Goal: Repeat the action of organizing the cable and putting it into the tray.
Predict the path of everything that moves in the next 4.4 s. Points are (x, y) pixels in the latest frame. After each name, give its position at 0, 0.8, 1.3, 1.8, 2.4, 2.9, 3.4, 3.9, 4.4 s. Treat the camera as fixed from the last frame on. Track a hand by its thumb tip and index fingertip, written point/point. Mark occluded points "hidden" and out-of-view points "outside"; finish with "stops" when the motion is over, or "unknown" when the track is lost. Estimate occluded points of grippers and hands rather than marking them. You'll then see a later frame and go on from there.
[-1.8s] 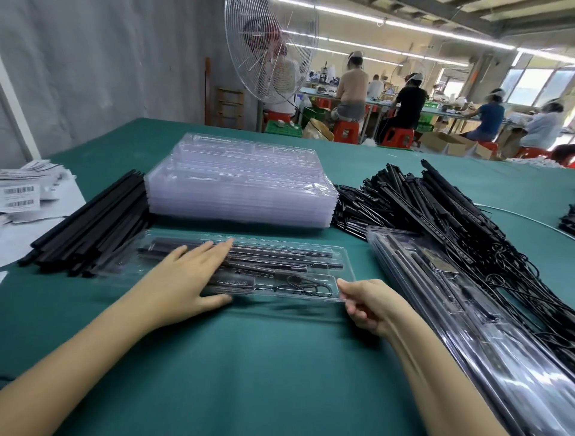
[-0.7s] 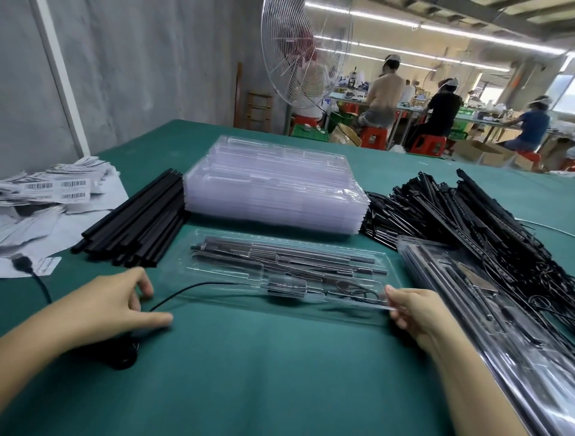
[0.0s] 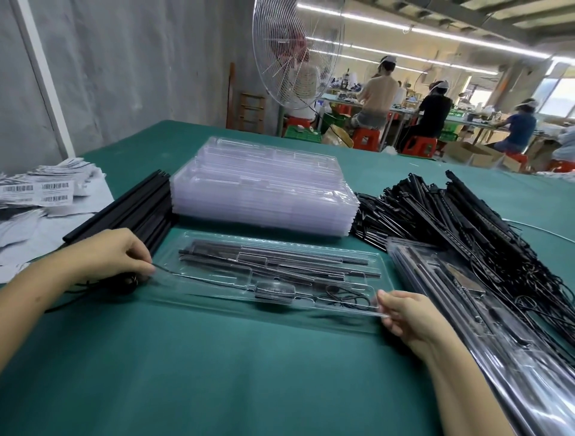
clear plastic tray packed with black parts: (271, 274) (278, 275) (278, 272) (279, 273) (279, 277) (276, 277) (290, 271) (298, 267) (292, 271)
black cable with inline controller: (121, 281) (136, 279) (94, 276) (95, 277) (120, 278) (120, 278) (121, 288) (123, 306) (112, 301)
left hand: (156, 274)/(149, 278) (165, 258)/(158, 258) (172, 260)/(161, 251) (173, 259)/(150, 257) (242, 282)/(259, 266) (240, 295)/(253, 262) (254, 302)/(252, 276) (267, 305)/(261, 286) (272, 293)/(259, 285)
right hand: (373, 293)/(371, 301) (376, 291)/(374, 301) (376, 299)/(376, 299) (380, 298)/(380, 302) (381, 308)/(376, 313) (385, 295)/(388, 304) (298, 268)/(296, 278) (295, 276)/(302, 271) (289, 278)/(297, 272)

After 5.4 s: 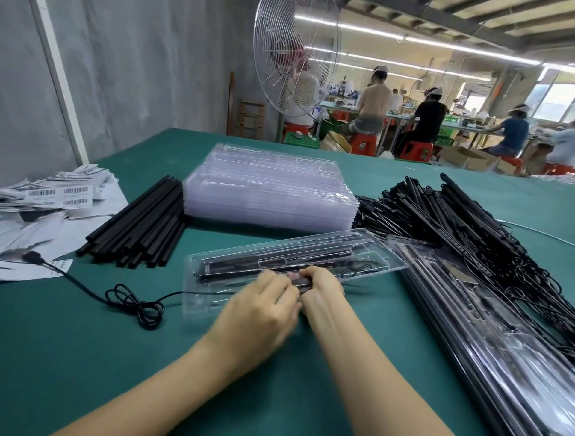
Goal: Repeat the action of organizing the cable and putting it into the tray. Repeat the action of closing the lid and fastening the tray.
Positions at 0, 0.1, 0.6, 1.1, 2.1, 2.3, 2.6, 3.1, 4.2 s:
clear plastic tray packed with black parts: (292, 268) (301, 265) (298, 255) (297, 251) (303, 251) (297, 247) (299, 249) (306, 257) (276, 247)
black cable with inline controller: (137, 306) (146, 296) (142, 273) (146, 260) (155, 266) (148, 259) (150, 270) (156, 265) (132, 252)
left hand: (300, 306)/(294, 302) (307, 299)/(304, 314) (293, 266)/(294, 266) (295, 262)/(288, 259) (298, 267)/(293, 261) (296, 262)/(292, 257) (300, 260)/(298, 258) (303, 257)/(300, 259) (278, 253)/(275, 252)
right hand: (295, 278)/(303, 272) (297, 276)/(305, 272) (291, 265)/(299, 265) (297, 263)/(303, 263) (299, 267)/(308, 261) (301, 261)/(306, 259) (297, 262)/(303, 258) (294, 264)/(298, 261) (365, 291)/(365, 293)

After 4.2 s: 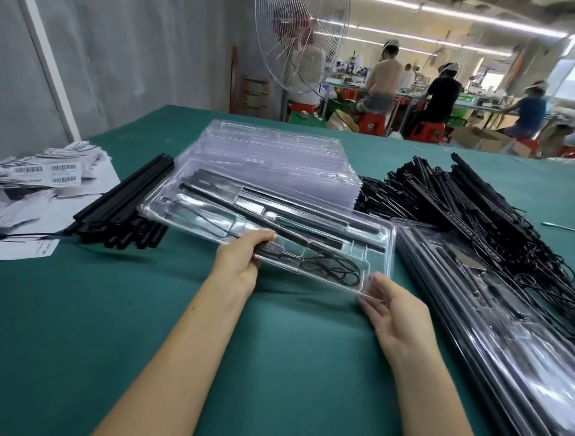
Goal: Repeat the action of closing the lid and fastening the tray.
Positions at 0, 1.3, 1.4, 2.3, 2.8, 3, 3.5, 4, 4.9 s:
clear plastic tray packed with black parts: (272, 229) (272, 237) (275, 236) (292, 262) (284, 261) (278, 260) (276, 261) (268, 271) (271, 244)
black cable with inline controller: (117, 232) (119, 238) (119, 238) (124, 255) (115, 254) (115, 254) (115, 254) (82, 268) (136, 273)
left hand: (275, 236)/(270, 234) (272, 244)/(268, 243) (274, 246)/(273, 244) (276, 262)/(293, 279) (234, 234)/(240, 216) (236, 235)/(242, 214) (222, 214)/(215, 196) (257, 241)/(234, 238) (262, 185)/(222, 193)
right hand: (366, 276)/(365, 279) (364, 288)/(364, 275) (368, 288)/(368, 276) (367, 249)/(369, 256) (361, 244)/(371, 238) (331, 241)/(345, 230) (325, 246)/(337, 233) (355, 231)/(360, 230) (389, 226)/(384, 222)

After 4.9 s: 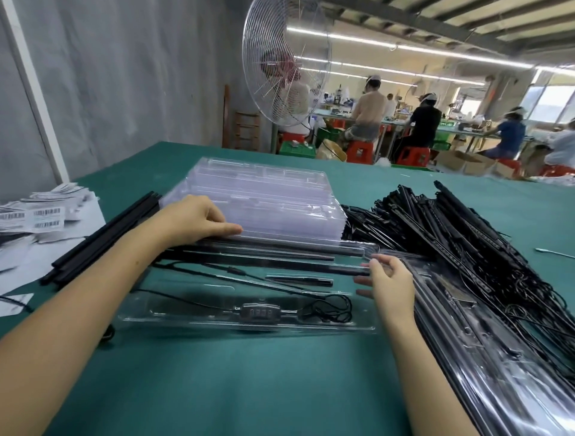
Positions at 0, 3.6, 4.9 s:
clear plastic tray packed with black parts: (256, 283) (452, 301) (452, 301)
left hand: (243, 228)/(203, 236) (245, 213)/(253, 203) (230, 201)/(218, 195)
right hand: (373, 260)/(368, 258) (307, 245)/(298, 239) (314, 204)/(315, 199)

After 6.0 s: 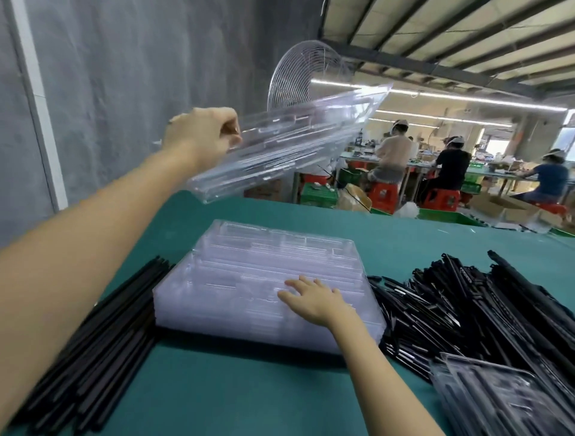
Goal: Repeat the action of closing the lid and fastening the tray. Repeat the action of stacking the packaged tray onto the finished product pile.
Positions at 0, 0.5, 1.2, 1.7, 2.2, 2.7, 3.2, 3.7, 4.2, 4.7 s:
empty clear plastic clamshell tray: (279, 144) (272, 242) outside outside outside stops
long black rod: hidden hidden hidden hidden (91, 333) (201, 377) outside outside outside outside

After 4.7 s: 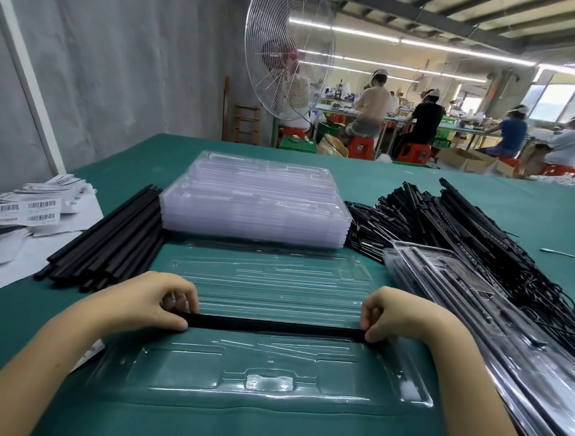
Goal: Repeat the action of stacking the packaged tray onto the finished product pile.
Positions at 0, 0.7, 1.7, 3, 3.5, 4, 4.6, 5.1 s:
long black rod: (272, 327) (278, 305) (276, 307) (267, 305) (269, 303) (276, 305) stops
short black plastic spike: hidden hidden hidden (328, 316) (321, 334) (331, 338) stops
left hand: (189, 330)/(196, 318) (200, 300)/(206, 299) (196, 293)/(194, 300) (197, 278)/(196, 290) (196, 276)/(195, 288) (198, 279)/(197, 290) (199, 276)/(197, 273) (180, 258)/(171, 260)
right hand: (367, 338)/(366, 332) (367, 311)/(363, 311) (362, 243)/(358, 232) (311, 319)/(305, 303) (318, 338)/(313, 330) (346, 253)/(358, 259) (394, 212)/(394, 211) (352, 329)/(356, 325)

